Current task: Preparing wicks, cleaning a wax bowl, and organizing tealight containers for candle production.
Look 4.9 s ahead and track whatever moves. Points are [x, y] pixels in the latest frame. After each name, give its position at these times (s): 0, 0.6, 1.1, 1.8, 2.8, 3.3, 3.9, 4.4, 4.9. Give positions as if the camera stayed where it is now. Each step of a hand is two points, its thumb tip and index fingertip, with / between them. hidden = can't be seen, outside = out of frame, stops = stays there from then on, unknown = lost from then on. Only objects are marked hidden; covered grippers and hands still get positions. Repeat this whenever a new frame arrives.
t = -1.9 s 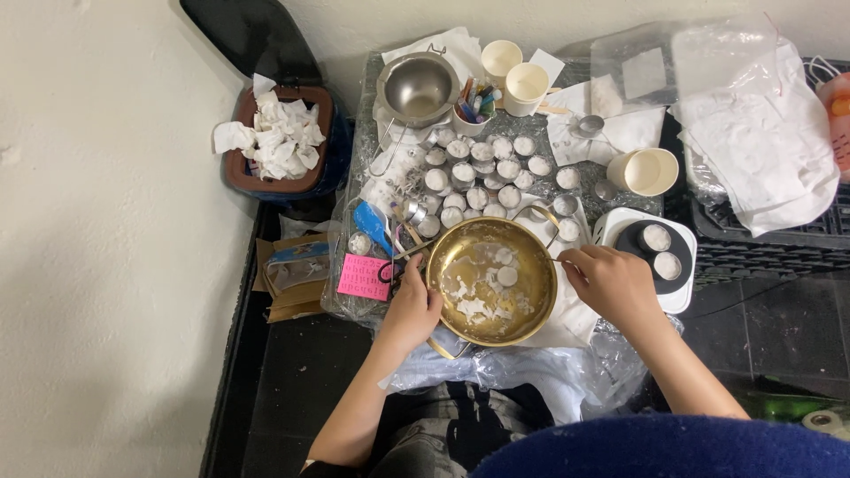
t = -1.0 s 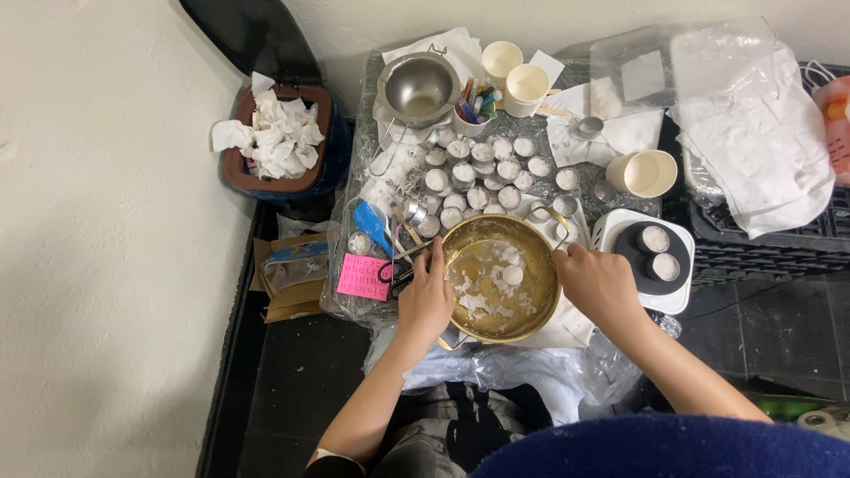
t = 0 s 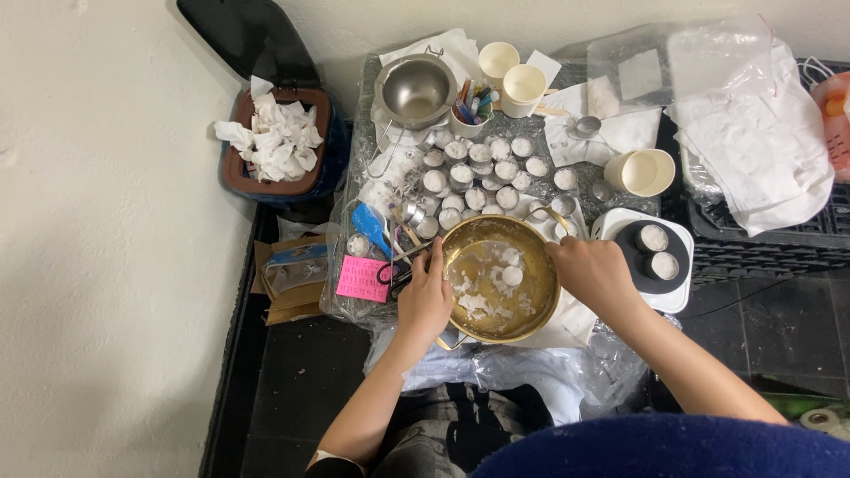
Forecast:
brass pan with two handles: [497, 279] [498, 279] [496, 280] [497, 279] [486, 252] [486, 257] [490, 258] stops
thin metal pick: hidden hidden hidden hidden [538, 266] [533, 256] [532, 269] [533, 259] [523, 276]
left hand: [443, 282]/[434, 238] [445, 282]/[435, 238] [444, 282]/[434, 237] [444, 281]/[434, 238] [438, 270]/[423, 239] [442, 273]/[430, 261] [449, 271]/[439, 261] stops
right hand: [563, 256]/[559, 257] [566, 258]/[561, 258] [566, 265]/[561, 265] [566, 267]/[566, 271] [552, 274]/[550, 270] [560, 267]/[541, 256] [556, 280]/[540, 271] [558, 271]/[540, 260] [545, 286]/[531, 280]

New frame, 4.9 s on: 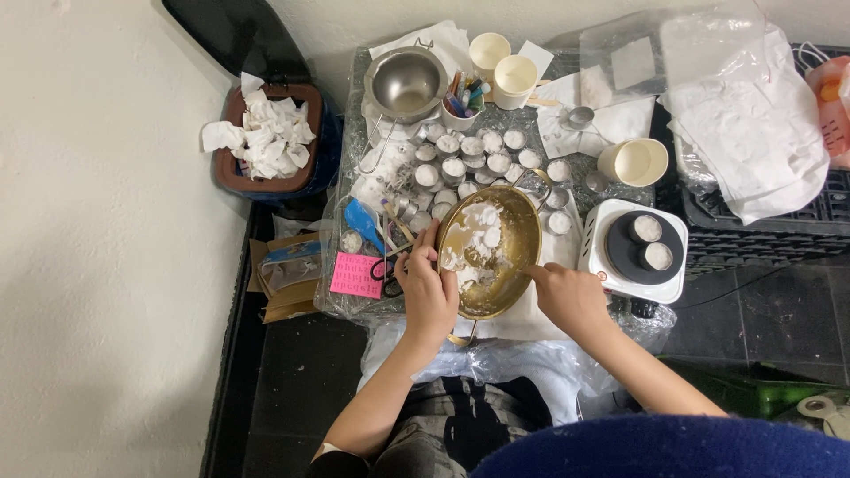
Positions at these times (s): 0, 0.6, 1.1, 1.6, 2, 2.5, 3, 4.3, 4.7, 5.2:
thin metal pick: [519, 270] [515, 276] [506, 292] [504, 287] [521, 268] [521, 267] [522, 270] [532, 253] [522, 275] [527, 272]
right hand: [542, 279]/[528, 273] [529, 281]/[521, 274] [520, 300]/[511, 293] [514, 297]/[508, 291] [540, 277]/[530, 268] [537, 276]/[528, 269] [549, 285]/[532, 272] [552, 265]/[539, 254] [542, 284]/[530, 274] [542, 287]/[536, 275]

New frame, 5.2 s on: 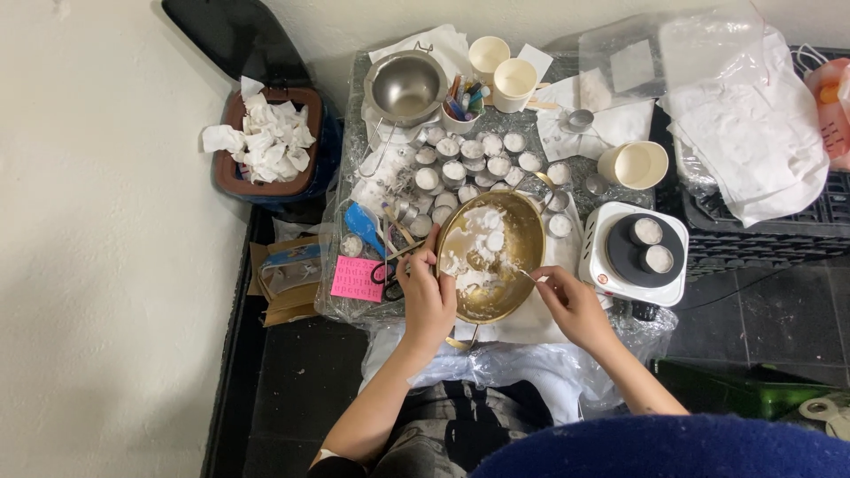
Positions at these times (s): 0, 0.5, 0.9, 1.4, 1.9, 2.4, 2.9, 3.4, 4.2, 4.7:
brass pan with two handles: [490, 256] [500, 271] [501, 275] [501, 275] [501, 275] [503, 277] [479, 262] [483, 266] stops
thin metal pick: [526, 274] [528, 270] [537, 287] [495, 265] [397, 238] hidden hidden hidden hidden hidden
flat metal scraper: hidden hidden hidden hidden hidden [504, 226] [577, 269] [527, 266] stops
left hand: [446, 269]/[438, 264] [447, 274]/[438, 265] [437, 276]/[432, 272] [378, 256]/[373, 262] [367, 253]/[360, 255] [446, 268]/[427, 263] [437, 252]/[422, 259] [449, 260]/[434, 269] [443, 260]/[433, 271] [455, 266]/[444, 279]
right hand: [540, 289]/[534, 277] [544, 288]/[533, 268] [525, 284]/[560, 302] [497, 270]/[492, 257] [397, 248]/[398, 236] [502, 243]/[484, 230] [559, 259]/[559, 254] [550, 275]/[534, 268] stops

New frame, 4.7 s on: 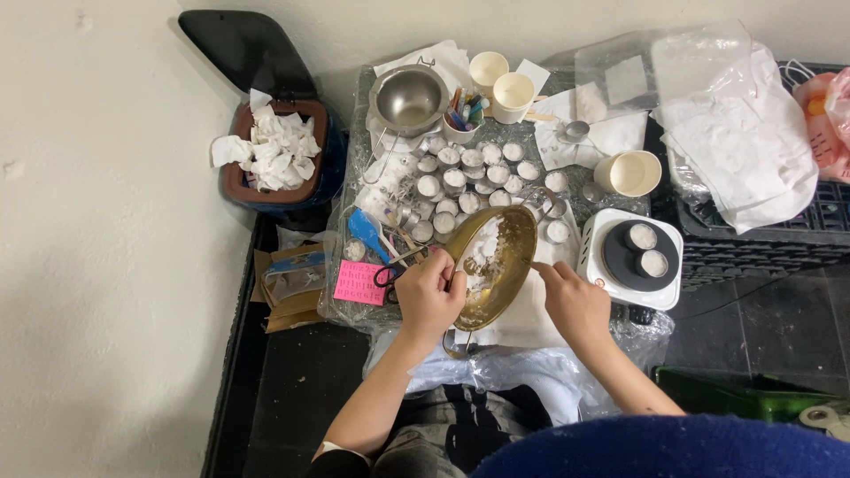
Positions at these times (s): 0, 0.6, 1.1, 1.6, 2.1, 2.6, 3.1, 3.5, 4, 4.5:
brass pan with two handles: [487, 267] [485, 261] [485, 262] [490, 260] [498, 260] [499, 258] [499, 259] [502, 259] stops
flat metal scraper: [527, 264] [525, 267] [530, 262] [527, 259] [531, 267] [529, 267] [514, 282] [527, 269] [531, 264] [530, 272]
left hand: [456, 267]/[445, 280] [447, 262]/[437, 272] [450, 263]/[440, 273] [453, 258]/[447, 269] [466, 261]/[460, 271] [466, 257]/[460, 266] [469, 255]/[461, 265] [469, 257]/[463, 267] [468, 259]/[460, 269] [473, 256]/[468, 264]
right hand: [549, 278]/[535, 264] [544, 284]/[529, 273] [541, 271]/[538, 263] [552, 275]/[539, 259] [542, 274]/[539, 267] [552, 282]/[535, 265] [527, 290]/[521, 283] [550, 285]/[534, 271] [553, 281]/[540, 269] [548, 289]/[537, 277]

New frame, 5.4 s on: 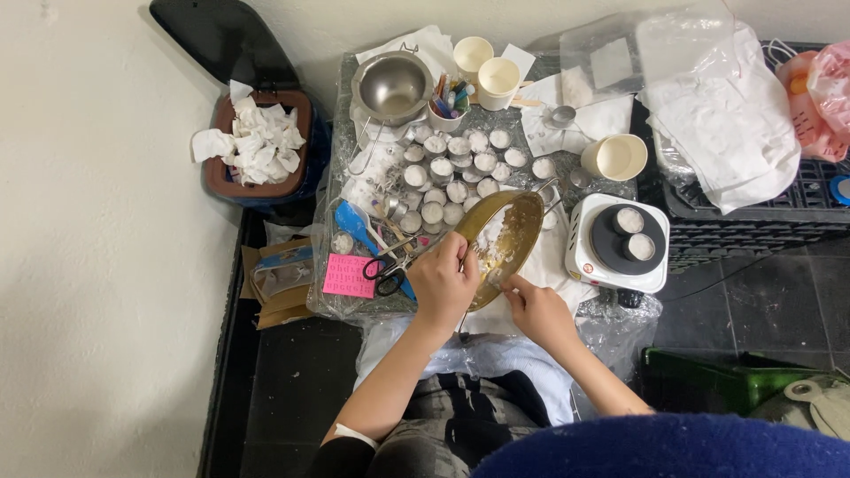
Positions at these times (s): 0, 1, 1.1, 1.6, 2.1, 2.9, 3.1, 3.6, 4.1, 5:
brass pan with two handles: [497, 250] [492, 249] [493, 250] [491, 251] [488, 252] [481, 248] [474, 245] [476, 246] [479, 246] [486, 248]
flat metal scraper: [503, 283] [499, 279] [502, 281] [508, 263] [503, 259] [516, 262] [509, 255] [504, 262] [500, 267] [503, 268]
left hand: [467, 246]/[460, 254] [460, 248]/[456, 256] [460, 247]/[456, 256] [458, 248]/[451, 257] [455, 250]/[447, 258] [448, 243]/[441, 248] [444, 241]/[435, 246] [442, 239]/[434, 246] [447, 241]/[440, 247] [454, 244]/[448, 248]
right hand: [509, 294]/[505, 287] [508, 287]/[505, 281] [506, 292]/[499, 286] [511, 270]/[515, 266] [493, 265]/[515, 265] [526, 273]/[518, 253] [523, 264]/[520, 258] [524, 279]/[512, 262] [507, 273]/[507, 272] [516, 282]/[509, 272]

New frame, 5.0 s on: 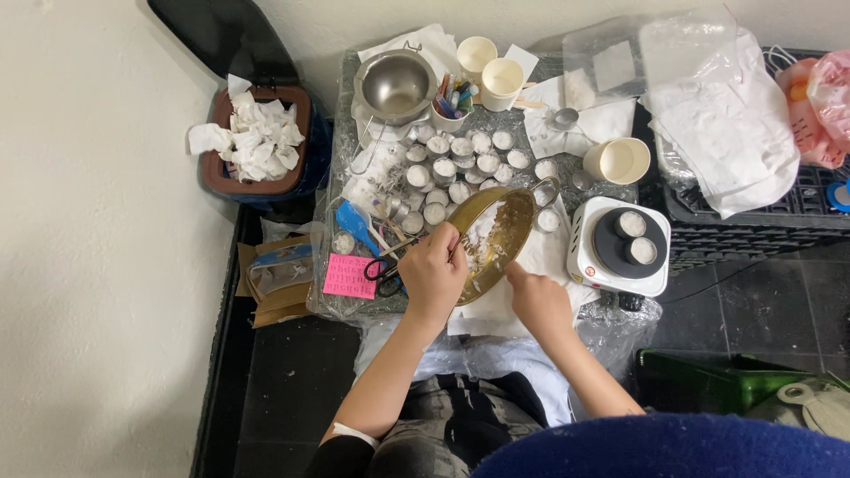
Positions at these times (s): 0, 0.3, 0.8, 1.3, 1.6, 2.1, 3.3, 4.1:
brass pan with two handles: [489, 246] [488, 246] [489, 244] [491, 246] [491, 245] [491, 245] [472, 250] [477, 247]
flat metal scraper: [503, 267] [490, 281] [508, 264] [503, 272] [499, 278] [485, 293] [514, 244] [502, 257]
left hand: [456, 241]/[451, 246] [453, 239]/[449, 245] [453, 238]/[448, 245] [457, 240]/[452, 243] [458, 241]/[453, 244] [458, 239]/[452, 247] [430, 241]/[422, 247] [446, 247]/[440, 253]
right hand: [516, 281]/[509, 271] [496, 290]/[493, 282] [516, 273]/[515, 266] [509, 281]/[508, 273] [506, 287]/[502, 277] [486, 301]/[484, 294] [520, 249]/[521, 240] [513, 268]/[511, 266]

